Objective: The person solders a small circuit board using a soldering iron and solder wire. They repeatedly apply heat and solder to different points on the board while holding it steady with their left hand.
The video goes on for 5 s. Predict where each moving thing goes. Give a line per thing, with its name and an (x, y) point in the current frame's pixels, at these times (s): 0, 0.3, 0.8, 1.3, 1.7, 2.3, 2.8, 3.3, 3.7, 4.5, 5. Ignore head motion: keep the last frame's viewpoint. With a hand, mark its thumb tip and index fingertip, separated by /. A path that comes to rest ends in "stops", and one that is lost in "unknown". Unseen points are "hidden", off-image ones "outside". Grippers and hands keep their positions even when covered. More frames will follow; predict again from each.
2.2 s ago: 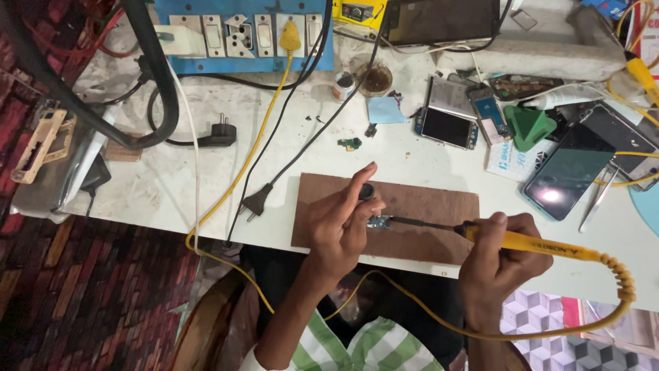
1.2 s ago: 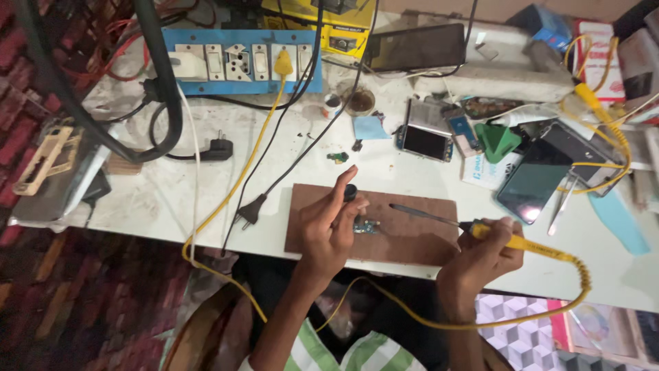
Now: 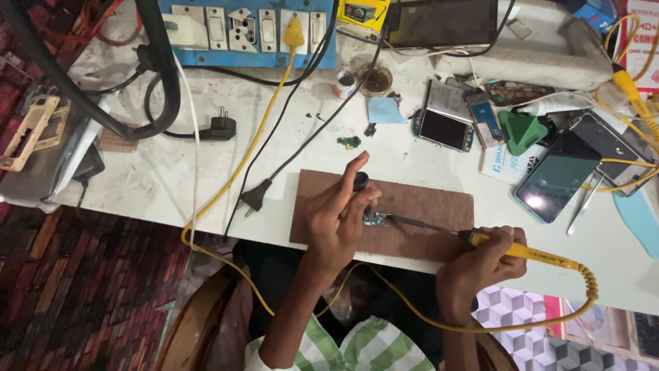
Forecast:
yellow soldering iron: (489, 243) (490, 243) (488, 237) (485, 234) (505, 245) (497, 250) (494, 247) (493, 246) (491, 245) (483, 243) (495, 160)
right hand: (508, 231)/(484, 242) (510, 230)/(484, 242) (497, 216)/(479, 233) (488, 212)/(476, 228) (538, 232)/(508, 242) (518, 240)/(507, 246) (511, 236)/(498, 245) (514, 236)/(503, 240) (513, 235)/(493, 247) (491, 225)/(476, 245) (493, 150)/(507, 152)

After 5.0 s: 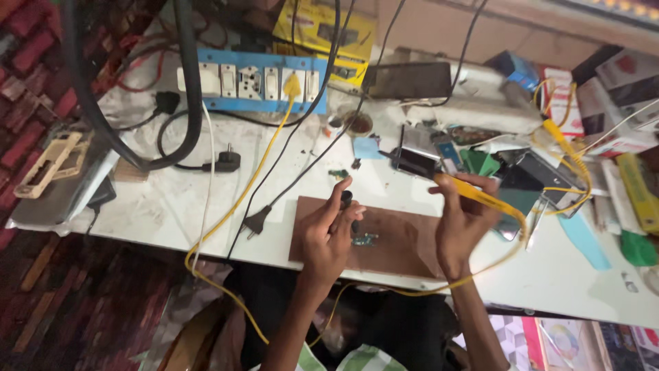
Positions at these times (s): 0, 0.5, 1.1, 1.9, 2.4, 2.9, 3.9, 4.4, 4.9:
yellow soldering iron: (451, 182) (414, 140) (409, 141) (422, 136) (393, 134) (387, 133) (386, 138) (387, 140) (449, 177)
small black-capped screwdriver: (347, 201) (347, 201) (319, 207) (334, 211) (337, 214) (338, 215) (337, 218) stops
left hand: (354, 203)/(347, 175) (353, 205)/(346, 178) (324, 207)/(326, 185) (336, 211)/(343, 187) (341, 213)/(344, 187) (344, 216)/(346, 189) (343, 219)/(346, 194) (342, 221)/(346, 196) (343, 220)/(348, 199)
right hand: (449, 175)/(460, 176) (411, 137)/(405, 136) (414, 137)/(410, 131) (427, 135)/(420, 136) (392, 140)/(396, 134) (385, 138)/(390, 131) (383, 142)/(387, 133) (385, 148)/(386, 135) (478, 179)/(452, 172)

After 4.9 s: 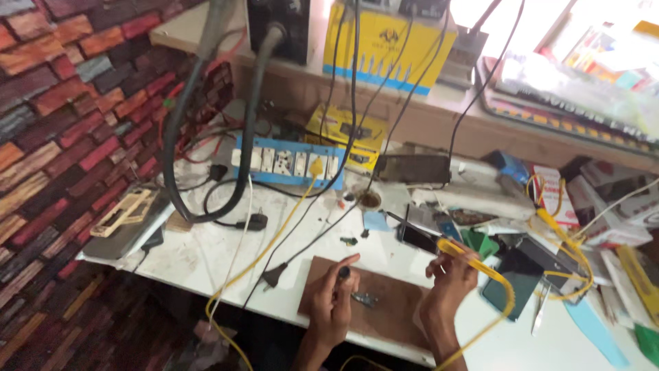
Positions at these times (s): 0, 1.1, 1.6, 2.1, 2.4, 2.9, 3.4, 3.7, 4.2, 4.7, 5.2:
yellow soldering iron: (448, 246) (457, 300) (455, 302) stops
right hand: (472, 248)/(451, 242) (486, 294)/(465, 301) (475, 292)/(455, 303) (470, 289)/(448, 299) (476, 292)/(456, 298) (474, 292)/(453, 300) stops

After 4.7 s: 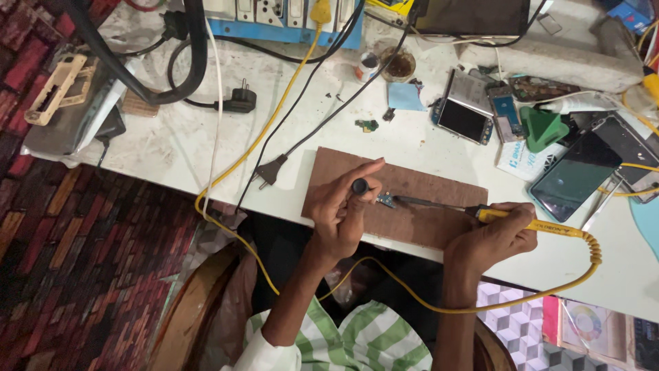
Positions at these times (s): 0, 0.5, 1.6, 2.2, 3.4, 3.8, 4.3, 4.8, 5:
yellow soldering iron: (495, 215) (496, 216) (494, 212) (498, 207) (527, 189) (514, 118) (442, 103) (442, 94) (445, 94)
small black-capped screwdriver: (360, 188) (358, 188) (394, 178) (386, 173) stops
small blue circuit board: (385, 200) (384, 200) (393, 205) (385, 205) (386, 203) (392, 208) (396, 213) stops
left hand: (364, 189)/(374, 157) (364, 192)/(374, 159) (395, 180)/(413, 142) (381, 178)/(400, 136) (378, 178)/(396, 137) (383, 179)/(401, 137) (388, 182)/(401, 147) (387, 180)/(404, 145) (385, 183)/(398, 147)
right hand: (531, 210)/(495, 217) (535, 210)/(499, 216) (534, 205)/(497, 212) (540, 189)/(496, 205) (561, 185)/(535, 189) (526, 118)/(522, 118) (437, 102)/(444, 93) (437, 97)/(444, 79) (441, 95)/(443, 79)

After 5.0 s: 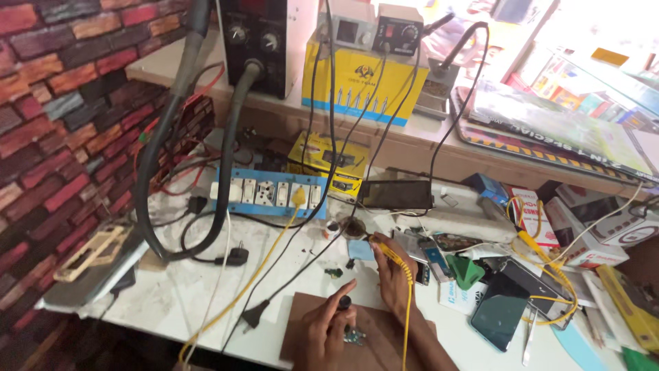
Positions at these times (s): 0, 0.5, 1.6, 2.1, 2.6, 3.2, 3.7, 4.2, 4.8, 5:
yellow soldering iron: (378, 244) (377, 246) (448, 337) (451, 330) (446, 332) (450, 335) stops
small blue circuit board: (353, 336) (353, 335) (351, 320) stops
left hand: (345, 309)/(351, 281) (346, 310)/(352, 282) (341, 299)/(343, 274) stops
right hand: (375, 245)/(376, 235) (372, 247)/(375, 237) (472, 329)/(457, 335) (478, 322)/(457, 332) (473, 323)/(457, 332) (475, 329)/(464, 338) (472, 326)/(461, 339) (470, 326)/(459, 339) (475, 328)/(468, 339) (475, 329)/(466, 338)

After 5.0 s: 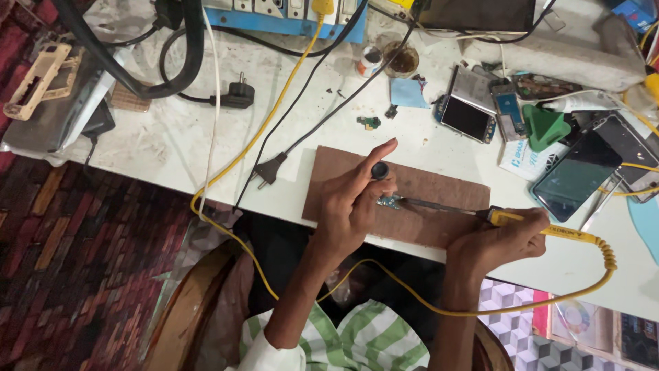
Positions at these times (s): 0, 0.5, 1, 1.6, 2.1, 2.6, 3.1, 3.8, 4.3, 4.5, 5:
yellow soldering iron: (505, 218) (502, 217) (503, 217) (498, 216) (497, 216) (496, 215) (501, 209) (488, 218) (482, 212) (479, 179) (480, 186)
right hand: (543, 215)/(523, 220) (541, 210)/(515, 223) (546, 216)/(524, 219) (542, 209)/(502, 218) (541, 212)/(501, 225) (539, 211)/(497, 221) (544, 196)/(500, 213) (511, 199)/(486, 217) (479, 187)/(463, 214) (481, 150)/(473, 189) (476, 161)/(478, 198)

